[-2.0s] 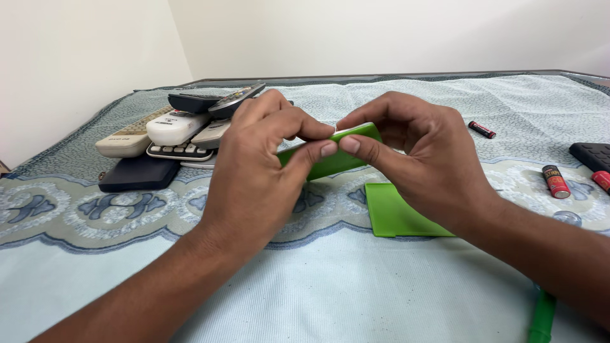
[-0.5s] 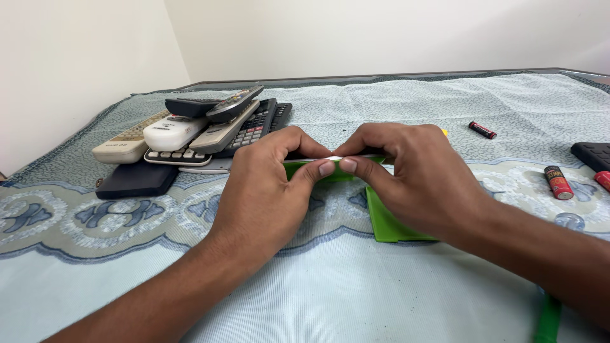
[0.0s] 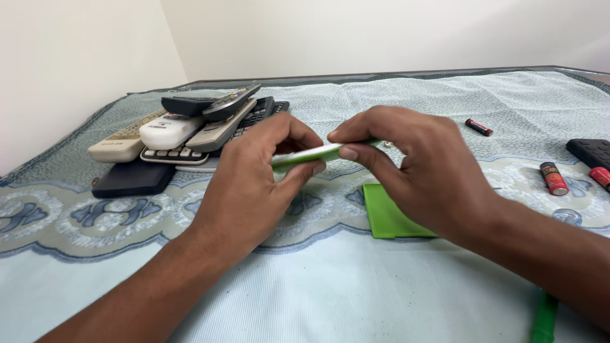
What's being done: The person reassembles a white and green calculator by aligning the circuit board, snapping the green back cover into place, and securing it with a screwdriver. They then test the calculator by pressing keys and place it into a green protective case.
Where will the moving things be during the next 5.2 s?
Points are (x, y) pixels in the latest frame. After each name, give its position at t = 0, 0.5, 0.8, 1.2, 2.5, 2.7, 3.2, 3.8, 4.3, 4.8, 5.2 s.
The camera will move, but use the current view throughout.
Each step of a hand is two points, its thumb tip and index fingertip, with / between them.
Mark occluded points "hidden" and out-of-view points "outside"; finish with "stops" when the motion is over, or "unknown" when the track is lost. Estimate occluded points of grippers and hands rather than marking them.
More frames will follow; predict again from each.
white and green calculator: (324, 153) (327, 141) (326, 163) (337, 174) (326, 175) (321, 171) (318, 163) (305, 184) (306, 207) (293, 208) (302, 208)
green plastic calculator cover: (416, 213) (416, 213) (416, 213) (416, 213) (416, 213) (416, 213) (429, 217) (388, 144) (392, 147) (386, 127) (381, 138)
left hand: (322, 167)/(318, 150) (320, 151)/(313, 139) (328, 146)/(328, 136) (334, 151)/(328, 155) (334, 153)/(329, 154) (326, 154)/(323, 133) (313, 162)/(318, 151) (309, 176)/(301, 164) (338, 205)/(325, 186) (330, 218)/(285, 168) (328, 174)/(316, 148)
right hand: (342, 153)/(336, 141) (343, 155)/(342, 139) (349, 145)/(342, 133) (348, 156)/(347, 154) (346, 156)/(345, 152) (362, 133)/(346, 139) (429, 233)/(396, 182) (389, 114)/(384, 121) (392, 117)/(398, 116) (400, 101)/(413, 103) (388, 116)/(382, 99)

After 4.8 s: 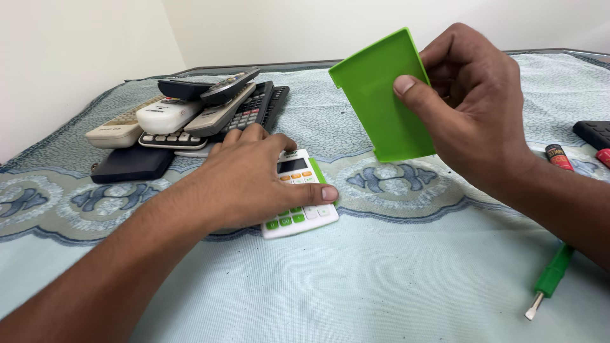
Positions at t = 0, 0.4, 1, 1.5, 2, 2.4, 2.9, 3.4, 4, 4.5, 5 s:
white and green calculator: (295, 191) (303, 189) (315, 182) (311, 184) (309, 185) (308, 185) (329, 177) (332, 192) (334, 191) (339, 194) (340, 195)
green plastic calculator cover: (389, 97) (383, 113) (371, 124) (369, 130) (368, 133) (357, 130) (368, 99) (367, 101) (362, 101) (356, 109) (356, 116)
green and blue screwdriver: (565, 251) (565, 251) (565, 251) (565, 251) (565, 251) (565, 251) (550, 269) (558, 261) stops
left hand: (332, 201)/(286, 152) (330, 153)/(318, 129) (318, 129)/(310, 116) (318, 129)/(315, 118) (317, 128)/(315, 126) (315, 129)/(310, 133) (318, 122)/(311, 127) (335, 146)/(326, 153) (332, 142)/(329, 153) (337, 147)/(336, 148) (341, 148)/(339, 130)
right hand: (404, 78)/(417, 80) (392, 95)/(385, 80) (378, 102)/(352, 96) (375, 110)/(349, 96) (376, 111)/(353, 92) (383, 145)/(363, 113) (380, 150)/(369, 139) (382, 160)/(373, 146) (395, 160)/(384, 153) (411, 126)/(389, 133) (407, 133)/(381, 130)

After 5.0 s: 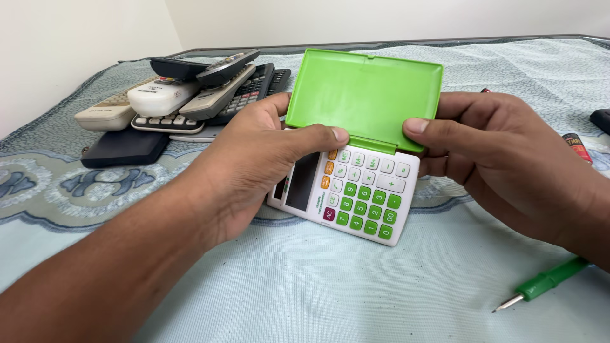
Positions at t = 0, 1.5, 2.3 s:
green plastic calculator cover: (365, 100) (368, 96) (368, 87)
right hand: (417, 121)/(388, 118) (406, 146)/(406, 154) (419, 133)/(409, 126)

